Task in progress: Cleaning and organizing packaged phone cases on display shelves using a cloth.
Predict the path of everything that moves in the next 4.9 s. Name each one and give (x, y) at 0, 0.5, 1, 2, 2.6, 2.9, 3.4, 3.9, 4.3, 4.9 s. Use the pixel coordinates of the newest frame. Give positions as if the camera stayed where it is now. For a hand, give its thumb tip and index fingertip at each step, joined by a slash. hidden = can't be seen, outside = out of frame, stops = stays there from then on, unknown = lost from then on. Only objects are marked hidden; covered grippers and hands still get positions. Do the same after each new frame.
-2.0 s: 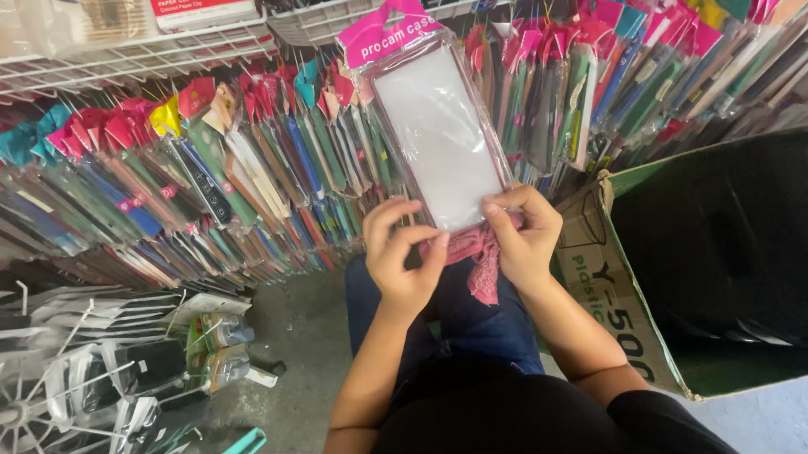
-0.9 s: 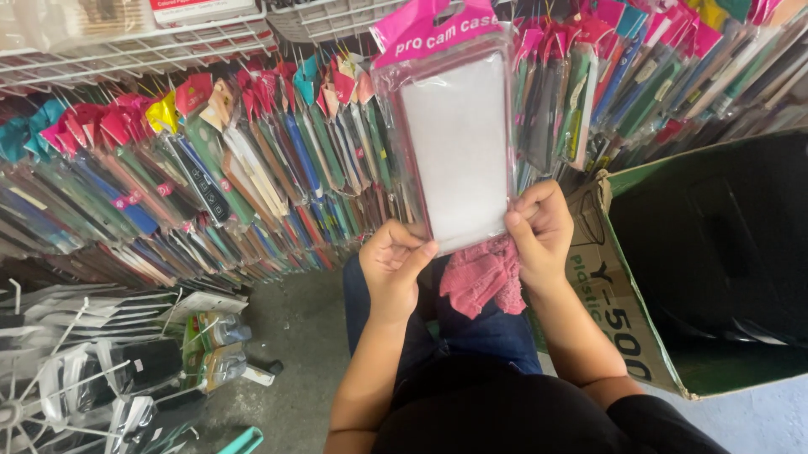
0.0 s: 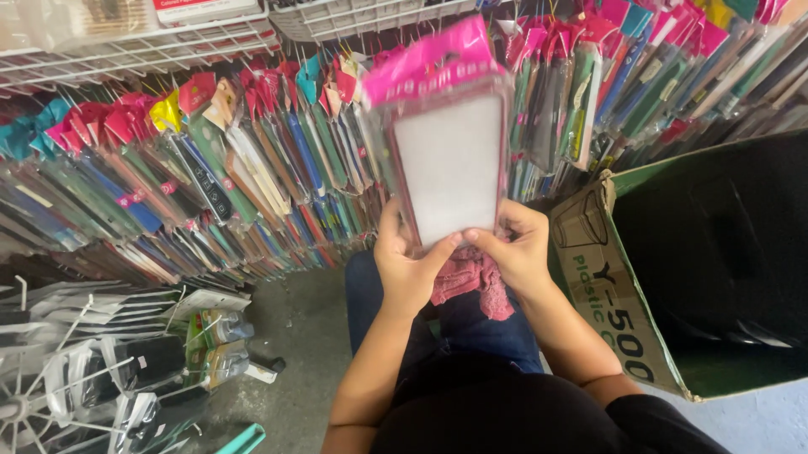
maroon phone case in clear packet with pink header: (444, 149) (414, 164) (422, 163) (443, 180) (466, 194) (449, 181) (406, 219) (422, 206) (416, 190) (478, 220)
pink cloth: (471, 280) (476, 286) (470, 286) (516, 306) (506, 306) (509, 304) (503, 319) (493, 238) (448, 228) (486, 123)
left hand: (464, 237)/(419, 192) (469, 259)/(445, 250) (472, 253)/(452, 242) (470, 284)/(465, 253) (465, 277)/(457, 268) (464, 288)/(461, 245) (409, 277)/(440, 196) (452, 265)/(428, 173) (457, 236)/(444, 172) (474, 241)/(478, 192)
right hand: (458, 236)/(471, 222) (485, 224)/(487, 231) (481, 227)/(482, 236) (489, 275)/(515, 285) (486, 266)/(477, 242) (480, 275)/(504, 276) (480, 289)/(485, 293) (572, 169)/(543, 194) (460, 252)/(454, 207) (508, 127)/(516, 79)

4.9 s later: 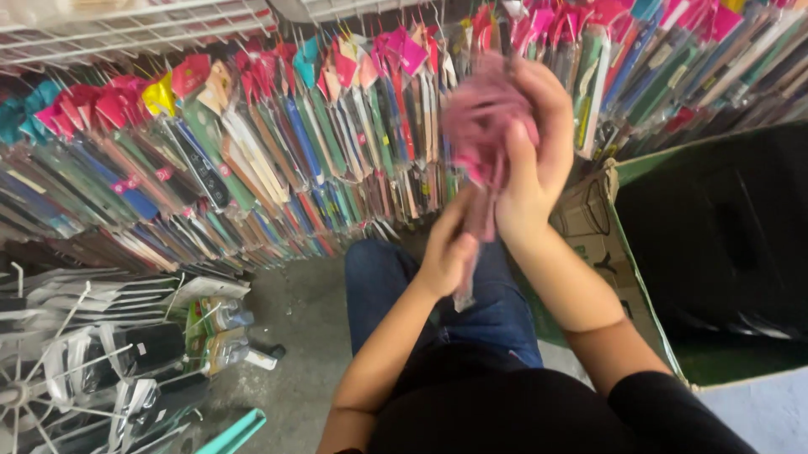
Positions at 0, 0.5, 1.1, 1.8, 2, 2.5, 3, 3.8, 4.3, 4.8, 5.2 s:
maroon phone case in clear packet with pink header: (477, 217) (434, 207) (457, 188) (493, 228) (463, 217) (481, 199) (504, 163) (543, 144) (519, 119) (421, 80) (401, 81)
pink cloth: (486, 120) (574, 225) (508, 266) (557, 212) (564, 213) (520, 275) (515, 232) (542, 221) (522, 201) (444, 132) (429, 127)
left hand: (472, 238)/(477, 188) (409, 206)/(450, 163) (476, 226)/(417, 176) (494, 253)/(460, 206) (465, 237)/(434, 202) (465, 215)/(446, 184) (437, 149)/(398, 112) (433, 140)/(415, 115) (429, 143)/(401, 117) (429, 155)/(419, 130) (432, 157)/(422, 134)
right hand: (508, 123)/(517, 74) (591, 174)/(562, 151) (476, 274)/(494, 226) (554, 200)/(570, 163) (601, 202)/(601, 195) (475, 254)/(481, 229) (493, 209)/(503, 187) (520, 193)/(539, 166) (496, 172)/(516, 151) (420, 131)/(443, 134) (409, 134)/(433, 130)

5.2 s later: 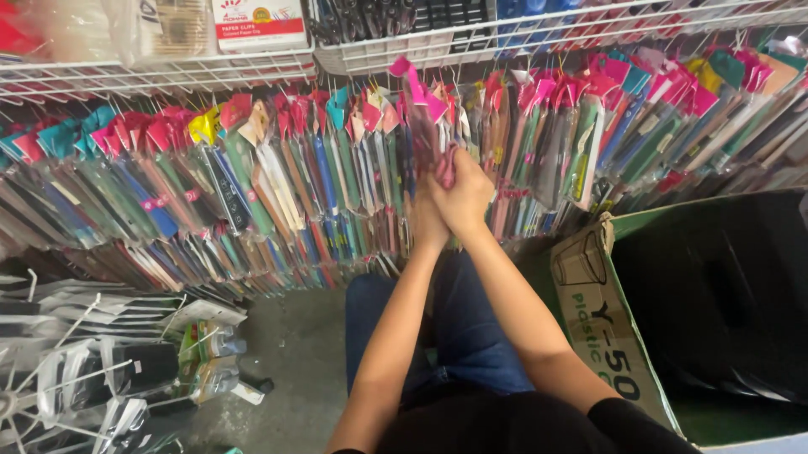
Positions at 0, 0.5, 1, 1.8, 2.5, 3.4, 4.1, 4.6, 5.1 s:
maroon phone case in clear packet with pink header: (423, 126) (425, 125) (417, 122) (423, 133) (438, 114) (426, 133) (423, 135) (426, 132) (411, 129)
pink cloth: (446, 168) (437, 174) (431, 165) hidden hidden hidden hidden (454, 219) (442, 135)
left hand: (444, 195)/(436, 173) (447, 190)/(431, 172) (447, 207)/(433, 181) (457, 167)/(409, 113) (442, 131)/(421, 108) (432, 111)/(415, 110) (431, 105)/(408, 115) (432, 89)/(411, 89) (408, 81)/(408, 79)
right hand: (427, 173)/(449, 171) (421, 173)/(439, 175) (416, 176)/(432, 166) (419, 185)/(430, 191) (429, 166)/(438, 152) (420, 171)/(431, 169) (424, 167)/(434, 165) (425, 167)/(434, 168) (424, 91)/(416, 73)

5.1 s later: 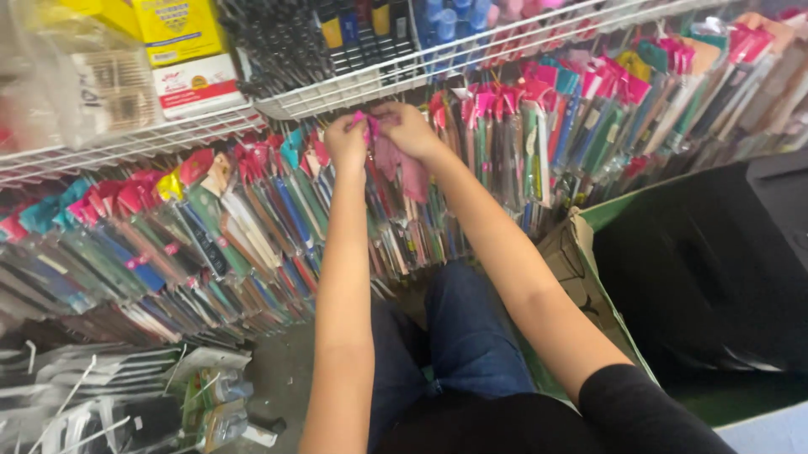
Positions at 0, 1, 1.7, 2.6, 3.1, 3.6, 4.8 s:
maroon phone case in clear packet with pink header: (374, 164) (379, 170) (379, 175) (381, 180) (381, 168) stops
pink cloth: (403, 166) (405, 167) (402, 172) (408, 206) (444, 260) (444, 250) (443, 221)
left hand: (365, 122)/(365, 119) (365, 132)/(365, 117) (366, 135)/(361, 118) (380, 139)/(362, 129) (386, 182)/(373, 173) (381, 185)/(374, 182) (364, 136)/(364, 119)
right hand: (378, 129)/(369, 114) (374, 132)/(366, 114) (372, 136)/(365, 122) (412, 162)/(409, 161) (391, 233)/(398, 221) (396, 228)/(397, 226) (382, 206)/(377, 177)

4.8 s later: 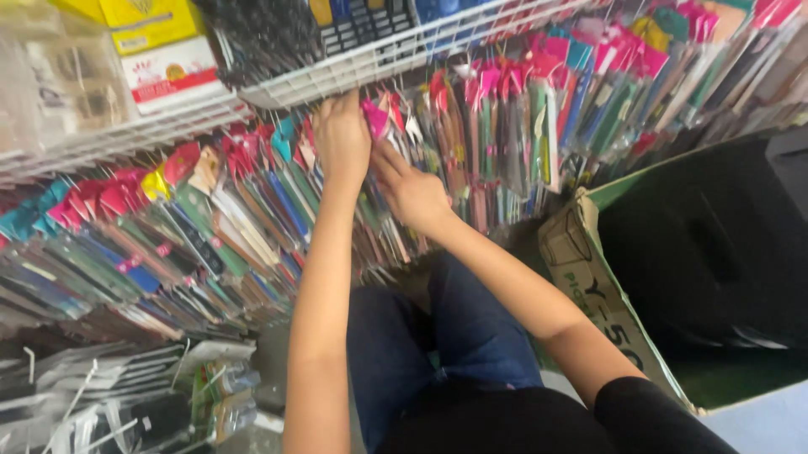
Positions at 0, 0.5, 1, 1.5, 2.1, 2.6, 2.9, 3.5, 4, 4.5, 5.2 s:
maroon phone case in clear packet with pink header: (375, 145) (373, 137) (374, 122) (380, 125) (376, 131) (378, 129) (375, 126) (376, 127) (379, 152) (384, 160) (384, 160)
pink cloth: (448, 202) (438, 184) (429, 175) (424, 186) (423, 185) (424, 185) (425, 184) (426, 184) hidden hidden (452, 316)
left hand: (361, 113)/(359, 93) (363, 121)/(361, 104) (365, 122)/(353, 90) (396, 134)/(355, 94) (362, 103)/(360, 100) (363, 104)/(359, 105) (359, 103)/(357, 103) (361, 102)/(357, 103) (371, 121)/(357, 106) (383, 177)/(373, 174) (407, 263)/(401, 245)
right hand: (383, 188)/(376, 157) (383, 166)/(368, 123) (365, 162)/(365, 140) (366, 170)/(371, 171) (358, 163)/(364, 153) (369, 161)/(370, 149) (368, 163)/(370, 159) (368, 163)/(371, 163) (387, 204)/(384, 172) (394, 221)/(402, 219) (425, 272)/(434, 285)

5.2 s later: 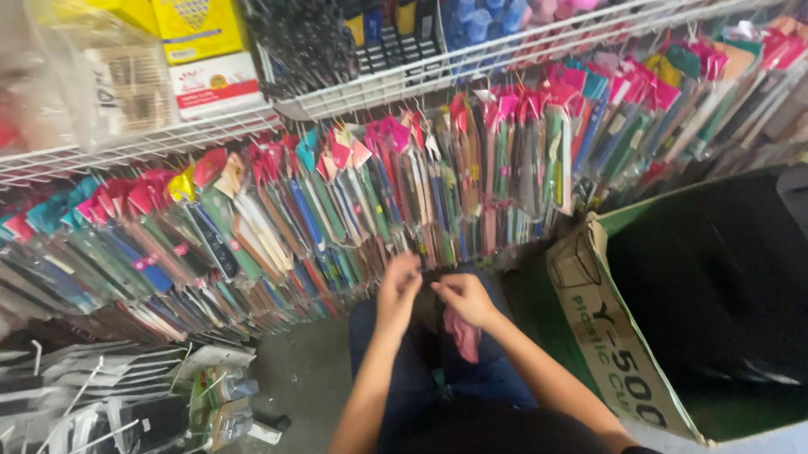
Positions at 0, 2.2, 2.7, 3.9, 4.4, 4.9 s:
pink cloth: (462, 333) (454, 351) (454, 342) (454, 339) (411, 231) (395, 218)
right hand: (437, 288)/(445, 301) (451, 314)/(446, 319) (450, 314)/(446, 315) (444, 312)/(441, 314) (396, 203)/(392, 173) (383, 199)/(389, 163)

